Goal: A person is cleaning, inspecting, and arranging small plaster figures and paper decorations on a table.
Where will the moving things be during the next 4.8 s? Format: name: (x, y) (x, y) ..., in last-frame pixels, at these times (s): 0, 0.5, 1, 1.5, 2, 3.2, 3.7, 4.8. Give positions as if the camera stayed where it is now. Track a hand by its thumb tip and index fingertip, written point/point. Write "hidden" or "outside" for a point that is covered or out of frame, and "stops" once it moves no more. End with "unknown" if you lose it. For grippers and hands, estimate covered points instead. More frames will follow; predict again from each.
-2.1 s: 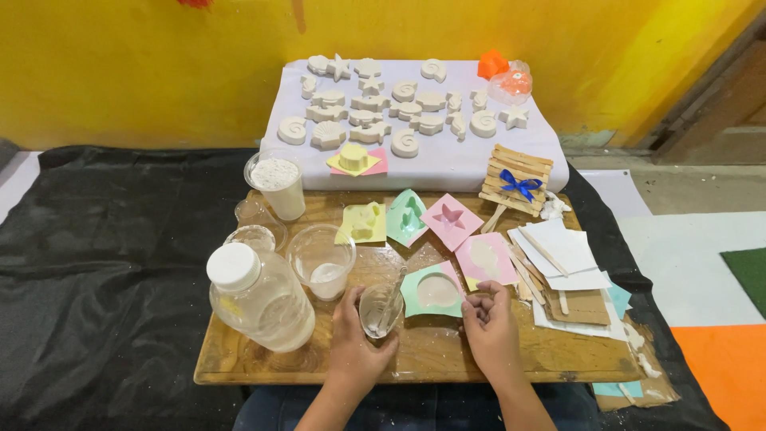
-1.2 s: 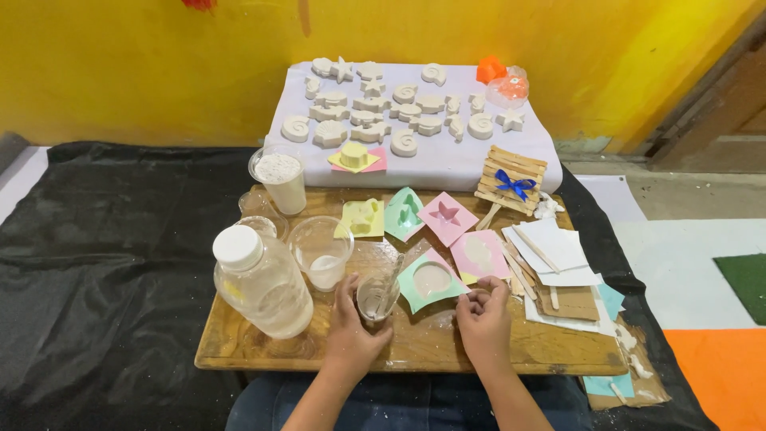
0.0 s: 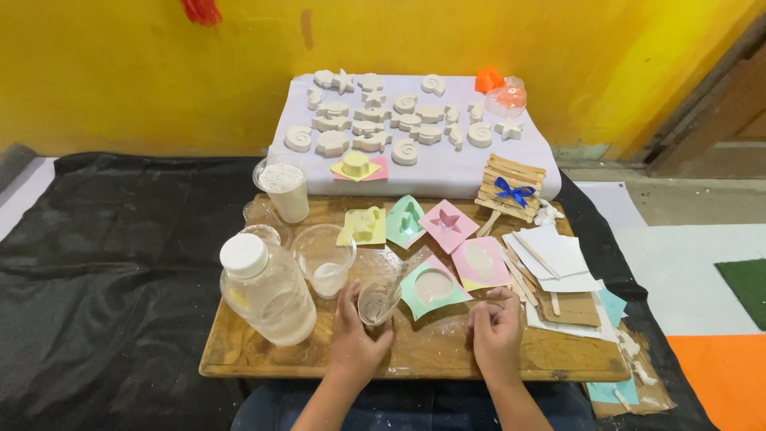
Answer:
white paper square: (554, 251) (554, 251) (549, 249) (548, 248) (566, 221) (474, 262) (480, 254) (458, 176)
pink mold filled with plaster: (481, 262) (481, 262) (481, 262) (481, 262) (481, 262) hidden hidden (442, 163)
right hand: (480, 304)/(486, 299) (465, 307)/(468, 296) (553, 263)/(579, 248) (576, 253)/(580, 254) (598, 236)/(596, 240) (489, 290)/(482, 270) (513, 268)/(489, 259) (462, 156)/(469, 157)

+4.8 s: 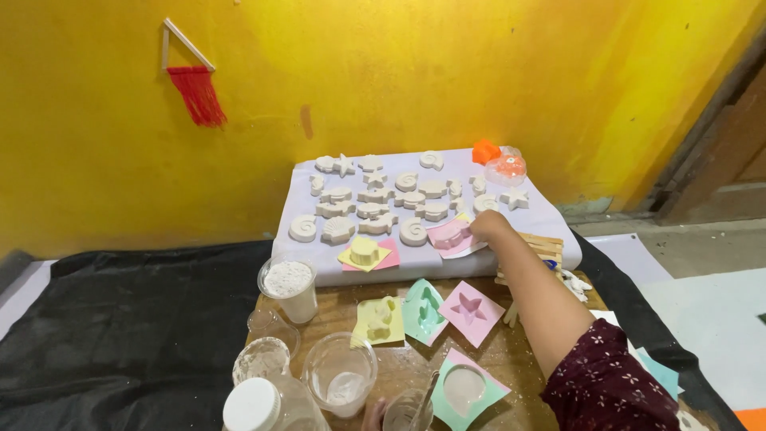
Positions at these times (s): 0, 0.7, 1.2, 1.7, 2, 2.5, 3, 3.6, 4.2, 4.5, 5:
green round mold filled with plaster: (464, 388) (464, 388) (464, 388) (463, 393) (466, 395) (497, 387) (497, 387) (497, 387) (497, 387) (496, 381) (474, 332)
white paper square: (469, 249) (447, 251) (458, 254) stops
pink star mold: (470, 311) (470, 311) (470, 311) (470, 311) (470, 311) (470, 311) (442, 306) (376, 310) (382, 314) stops
right hand: (470, 228)/(478, 228) (466, 239)/(486, 226) (478, 283)/(482, 295) (497, 391)/(497, 407) (489, 387)/(482, 386) (540, 336)/(538, 343) (465, 316)/(465, 319) (408, 299)/(405, 314) (481, 313)/(489, 328) (490, 349)/(492, 354) (476, 301)/(472, 312)

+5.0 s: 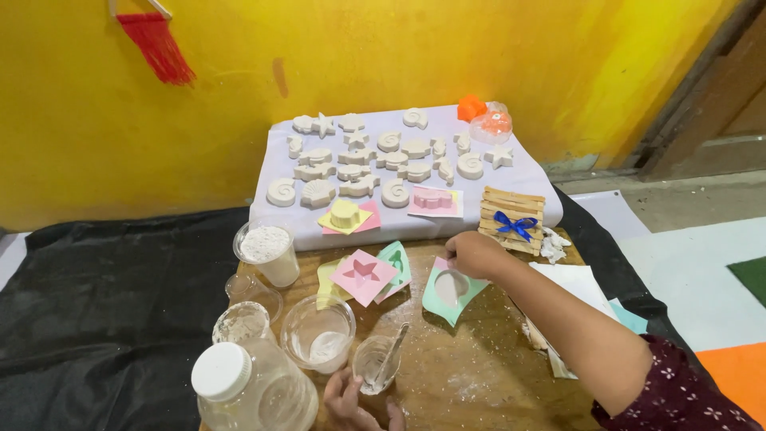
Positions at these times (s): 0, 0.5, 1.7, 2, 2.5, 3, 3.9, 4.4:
green round mold filled with plaster: (452, 289) (446, 267) stops
yellow shell mold filled with plaster: (345, 215) (345, 215) (345, 215) (338, 216) (353, 178) (433, 288) (458, 388) (443, 387)
pink paper square: (369, 218) (369, 218) (369, 218) (334, 227) (362, 192) (482, 301) (587, 411) (609, 323)
left hand: (388, 404)/(354, 380) (368, 407)/(351, 376) (388, 393)/(358, 383) (372, 381)/(360, 397) (369, 378)/(358, 394) (387, 408)/(392, 412) (453, 398)/(442, 371) (444, 387)/(444, 386)
right hand: (457, 260)/(453, 269) (472, 240)/(460, 246) (365, 248)/(356, 216) (366, 232)/(340, 211) (386, 197)/(373, 184) (499, 289)/(495, 266) (609, 375)/(581, 360) (629, 352)/(603, 323)

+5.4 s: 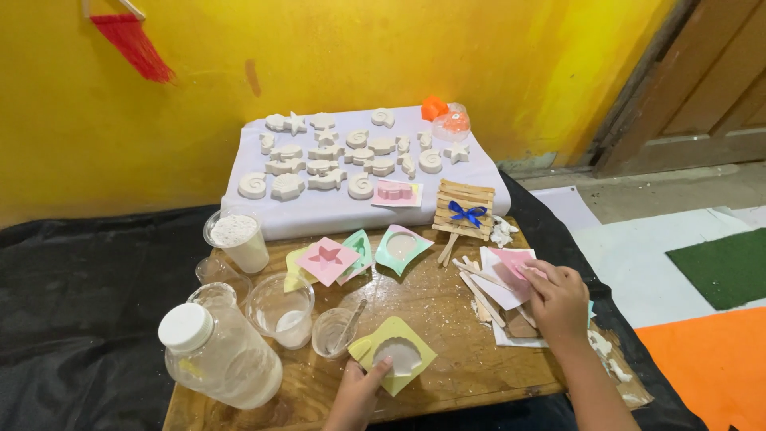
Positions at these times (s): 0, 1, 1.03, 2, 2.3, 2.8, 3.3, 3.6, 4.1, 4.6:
pink paper square: (516, 268) (531, 257) stops
wooden popsicle stick: (479, 273) (470, 260) (468, 264) (473, 268) (473, 273) (473, 262) (466, 280) (474, 313) (475, 304) (475, 304)
wooden popsicle stick: (528, 317) hidden hidden hidden hidden hidden hidden hidden (517, 306) (490, 298)
right hand: (535, 283)/(522, 269) (471, 275)/(489, 282) (472, 279)/(485, 284) (474, 294)/(489, 300) (477, 283)/(492, 288) (484, 270)/(486, 272) (462, 268)/(467, 269) (473, 281)/(478, 284) (520, 314)/(531, 321) (492, 295)/(494, 303)

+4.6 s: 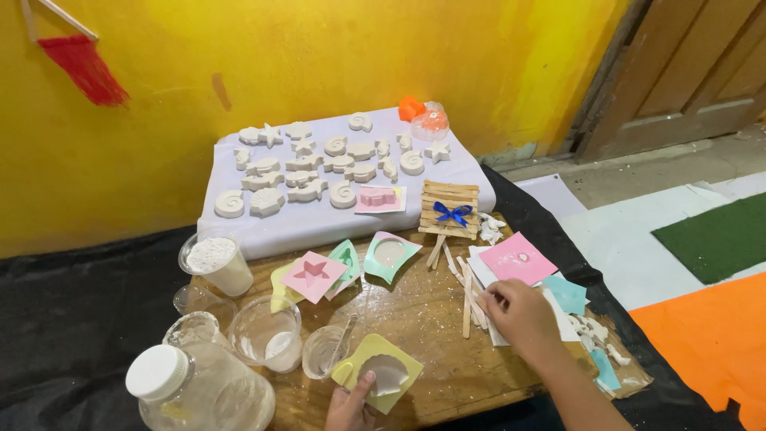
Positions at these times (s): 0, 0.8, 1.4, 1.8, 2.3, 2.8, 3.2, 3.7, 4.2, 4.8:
yellow shell mold filled with plaster: (382, 372) (385, 359) (404, 318) (403, 322) (404, 325) (405, 324) (405, 325) (409, 319) (412, 303) (409, 306)
left hand: (371, 372)/(370, 365) (377, 371)/(372, 366) (384, 311)/(395, 314) (373, 310)/(377, 323) (374, 311)/(402, 318) (374, 307)/(402, 310) (374, 307)/(398, 307) (377, 305)/(401, 309) (394, 313)/(391, 316) (393, 330)/(388, 299)
right hand: (483, 294)/(486, 302) (496, 327)/(497, 322) (423, 310)/(425, 312) (428, 316)/(432, 322) (430, 313)/(435, 323) (430, 311)/(434, 321) (431, 313)/(431, 321) (435, 305)/(437, 318) (441, 300)/(438, 305) (438, 303)/(436, 313)

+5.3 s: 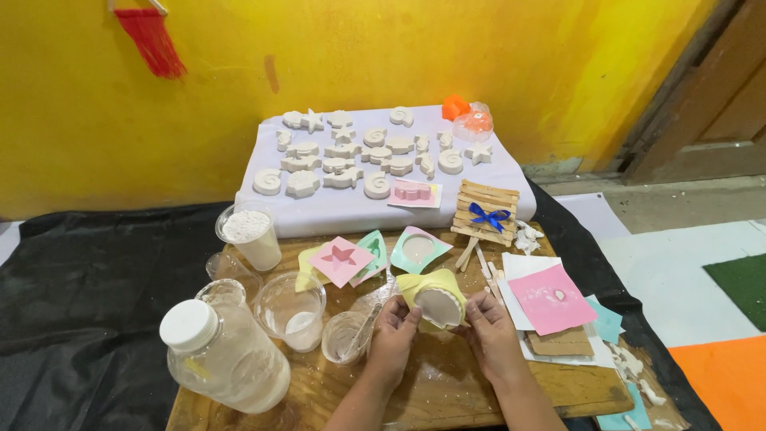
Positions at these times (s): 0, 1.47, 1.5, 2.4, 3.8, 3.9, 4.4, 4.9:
yellow shell mold filled with plaster: (436, 303) (434, 302) (434, 302) (440, 306) (437, 309) (437, 308) (463, 315) (452, 308)
left hand: (420, 306)/(421, 297) (411, 305)/(411, 303) (413, 306)/(413, 304) (415, 312)/(407, 313) (412, 305)/(419, 294) (413, 306)/(419, 299) (437, 325)/(430, 297) (423, 314)/(421, 301)
right hand: (467, 301)/(465, 313) (464, 310)/(462, 312) (465, 309)/(463, 312) (472, 305)/(465, 305) (468, 312)/(461, 313) (468, 312)/(463, 313) (493, 319)/(484, 323) (471, 322)/(477, 311)

